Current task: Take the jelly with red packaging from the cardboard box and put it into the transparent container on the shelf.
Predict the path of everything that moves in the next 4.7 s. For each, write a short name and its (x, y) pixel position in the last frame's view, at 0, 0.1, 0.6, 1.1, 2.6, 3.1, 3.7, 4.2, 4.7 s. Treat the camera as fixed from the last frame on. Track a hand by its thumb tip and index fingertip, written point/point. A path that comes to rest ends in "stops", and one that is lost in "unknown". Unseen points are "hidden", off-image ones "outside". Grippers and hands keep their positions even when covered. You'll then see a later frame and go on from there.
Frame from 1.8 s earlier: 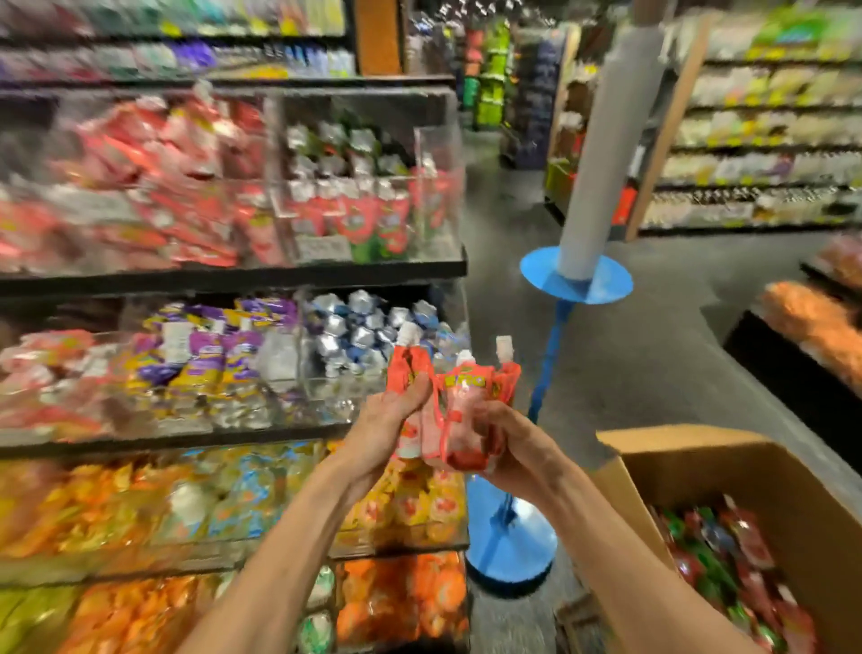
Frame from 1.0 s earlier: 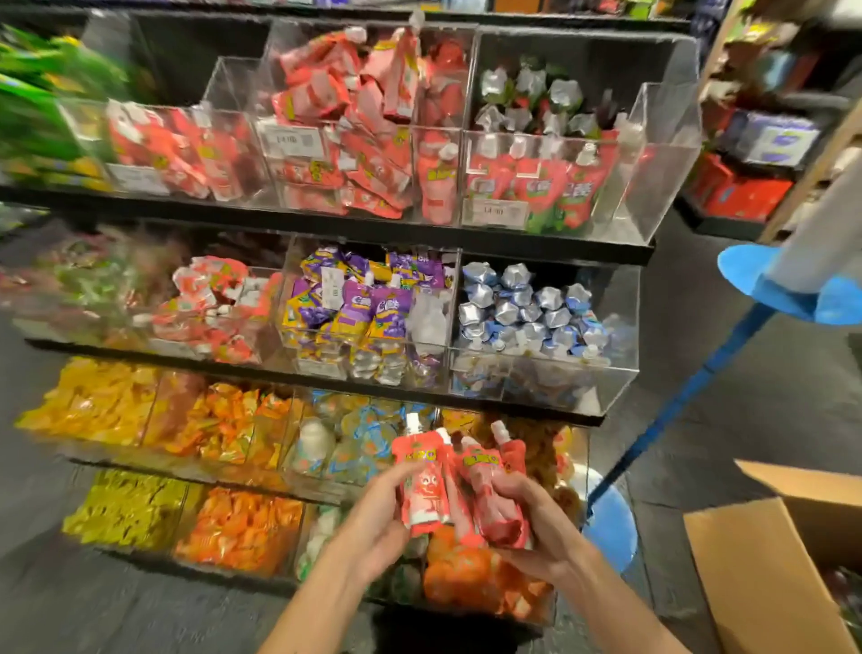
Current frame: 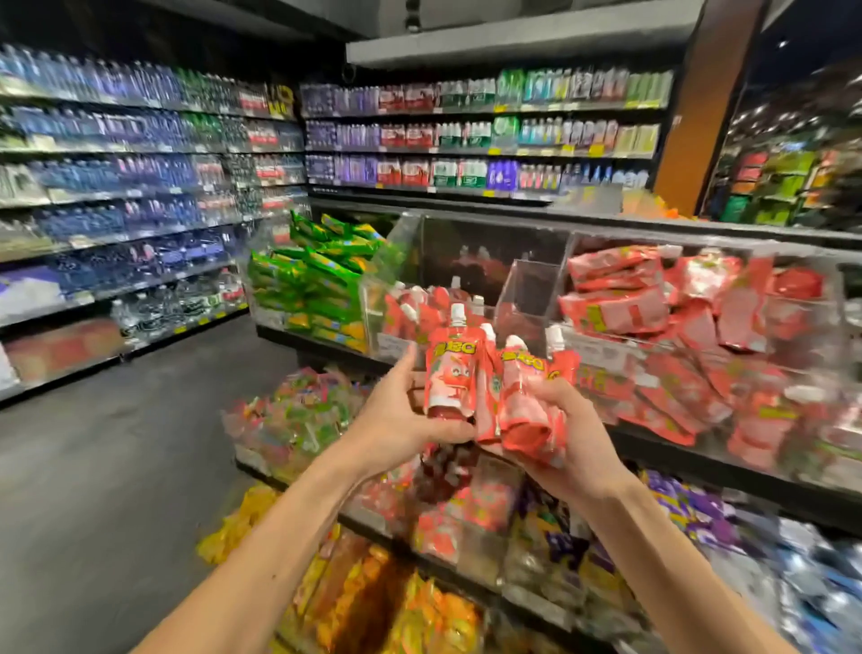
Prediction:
red jelly pouch: (453, 371) (434, 345) (426, 241) (476, 286) (483, 274) (483, 313) (439, 279) hidden hidden
bunch of red jelly pouches: (525, 398) (492, 368) (484, 261) (505, 276) (514, 252) (530, 264) (487, 250) (453, 277) (439, 292)
left hand: (474, 440)/(428, 342) (444, 401)/(413, 311) (432, 231)/(437, 240) (483, 280)/(473, 288) (477, 283)/(489, 266) (486, 303)/(505, 301) (463, 271)/(486, 223) (431, 273)/(445, 255) (406, 268)/(409, 272)
right hand: (515, 386)/(498, 386) (487, 360)/(461, 346) (479, 238)/(474, 233) (495, 256)/(494, 260) (504, 237)/(505, 241) (518, 252)/(516, 256) (474, 235)/(481, 243) (450, 269)/(455, 271) (436, 260)/(447, 280)

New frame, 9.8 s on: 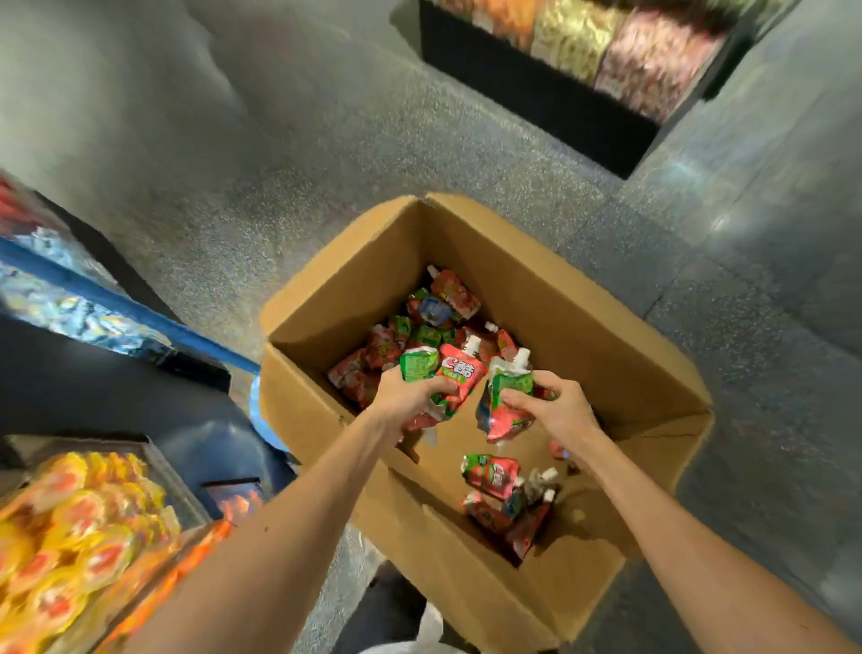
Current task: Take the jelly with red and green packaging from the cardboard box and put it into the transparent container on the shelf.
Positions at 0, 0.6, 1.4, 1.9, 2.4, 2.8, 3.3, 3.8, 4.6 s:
red and green jelly pouch: (420, 382) (293, 416) hidden outside outside outside outside outside outside
red and green jelly pouch: (458, 375) (340, 400) hidden outside outside outside outside outside outside
red and green jelly pouch: (509, 402) (405, 423) hidden outside outside hidden hidden outside outside
blue and white jelly pouch: (494, 391) (377, 401) hidden hidden outside outside outside outside outside
left hand: (459, 388)/(441, 374) (333, 422)/(331, 390) unknown
right hand: (500, 396)/(506, 390) (388, 411)/(397, 397) unknown

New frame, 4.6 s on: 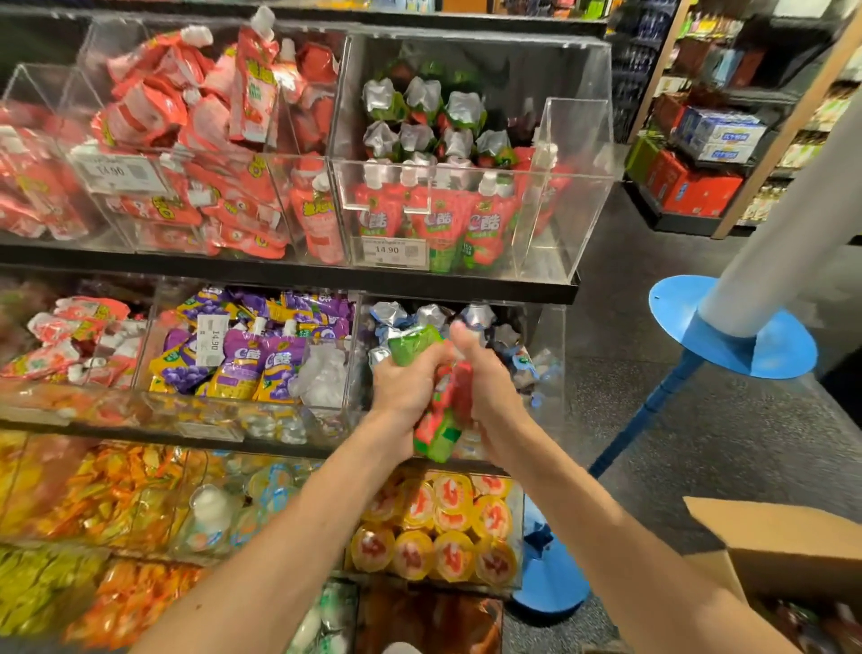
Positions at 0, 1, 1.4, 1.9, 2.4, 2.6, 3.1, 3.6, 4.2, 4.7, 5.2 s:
red and green jelly pouch: (419, 357) (220, 202) (313, 158) (443, 140) (401, 106) (392, 110) (364, 91) outside (385, 21) (393, 75) (385, 123)
red and green jelly pouch: (438, 411) (272, 256) (345, 186) (475, 159) (429, 121) (422, 117) (419, 99) (455, 2) (464, 109) (453, 85) (436, 118)
red and green jelly pouch: (451, 405) (311, 184) outside (481, 13) (482, 97) (468, 104) hidden hidden hidden hidden hidden
left hand: (457, 353)/(453, 361) (298, 225)/(262, 201) (352, 112)/(357, 133) (497, 59)/(476, 114) (450, 45)/(442, 87) (439, 46)/(433, 89) outside/(414, 60) outside (407, 20)/outside (402, 79)/(406, 60) (385, 138)/(391, 124)
right hand: (454, 313)/(427, 366) (372, 106)/(346, 159) (346, 35)/(362, 90) (474, 66)/(488, 69) (499, 98)/(506, 95) (496, 104)/(531, 77) (459, 104)/(438, 23) (446, 2)/(441, 32) (460, 88)/(455, 102) (446, 65)/(454, 72) (464, 115)/(453, 96)

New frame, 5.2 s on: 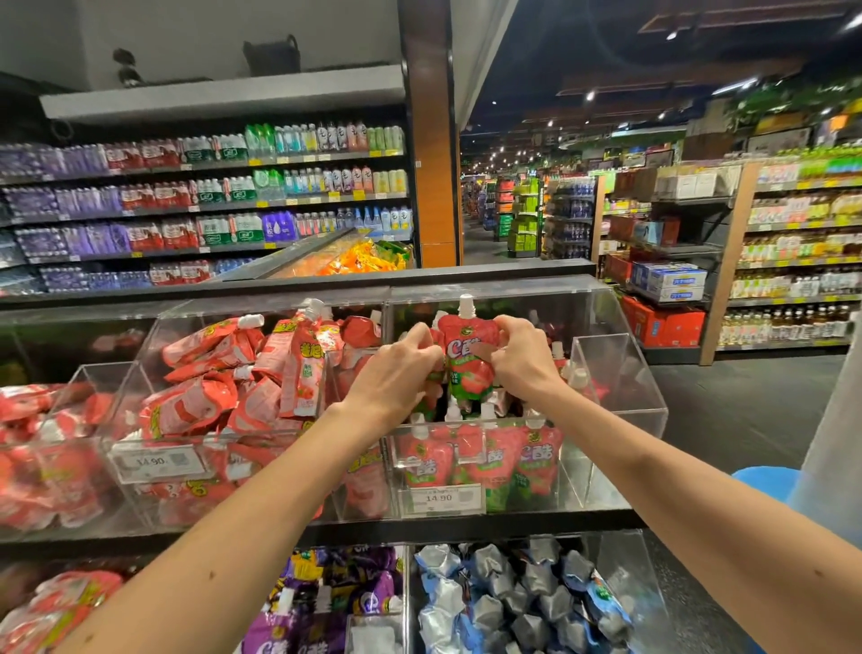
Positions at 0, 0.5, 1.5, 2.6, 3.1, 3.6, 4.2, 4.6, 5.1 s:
red and green jelly pouch: (424, 371) (419, 393) hidden hidden hidden hidden hidden hidden (414, 390)
red and green jelly pouch: (469, 356) (457, 390) hidden hidden hidden hidden hidden hidden (464, 387)
left hand: (425, 384)/(431, 371) (420, 382)/(417, 388) unknown
right hand: (496, 353)/(481, 336) (462, 385)/(482, 381) unknown

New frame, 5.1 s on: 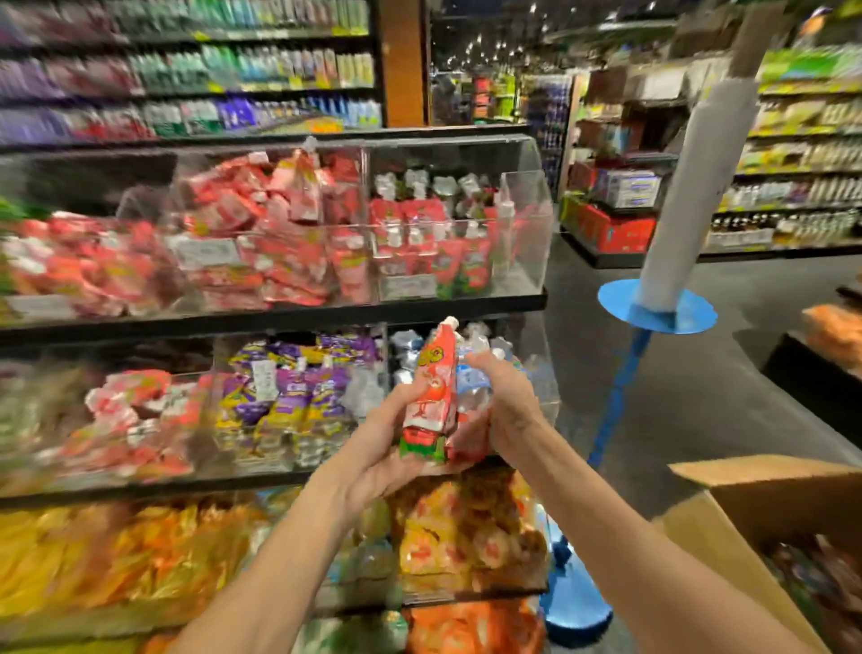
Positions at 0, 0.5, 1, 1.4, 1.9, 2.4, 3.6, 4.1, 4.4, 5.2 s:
red jelly pouch: (432, 388) (426, 396) (456, 367) (460, 359) (455, 356) (435, 331) (383, 258) (254, 257) (107, 302) outside
red jelly pouch: (470, 432) (453, 422) (485, 376) (490, 366) (483, 363) (466, 338) (431, 282) (306, 265) (166, 298) outside
red and green jelly pouch: (419, 438) (404, 437) (449, 404) (455, 394) (449, 387) (428, 364) (363, 301) (225, 287) (72, 339) outside
blue and white jelly pouch: (471, 378) (484, 381) (529, 370) (512, 335) (505, 348) (507, 322) hidden hidden hidden hidden
left hand: (446, 394)/(474, 406) (425, 391)/(445, 405) (457, 364)/(475, 375) (469, 350)/(479, 366) (459, 348)/(469, 365) (444, 322)/(459, 333) (386, 260)/(393, 279) (258, 261)/(266, 290) (110, 295)/(132, 327) outside
right hand: (457, 352)/(456, 363) (476, 359)/(468, 368) (521, 370)/(522, 363) (500, 333)/(509, 334) (504, 349)/(505, 342) (464, 334)/(457, 344) (418, 289)/(413, 286) (294, 268)/(284, 264) (142, 317)/(138, 305) outside

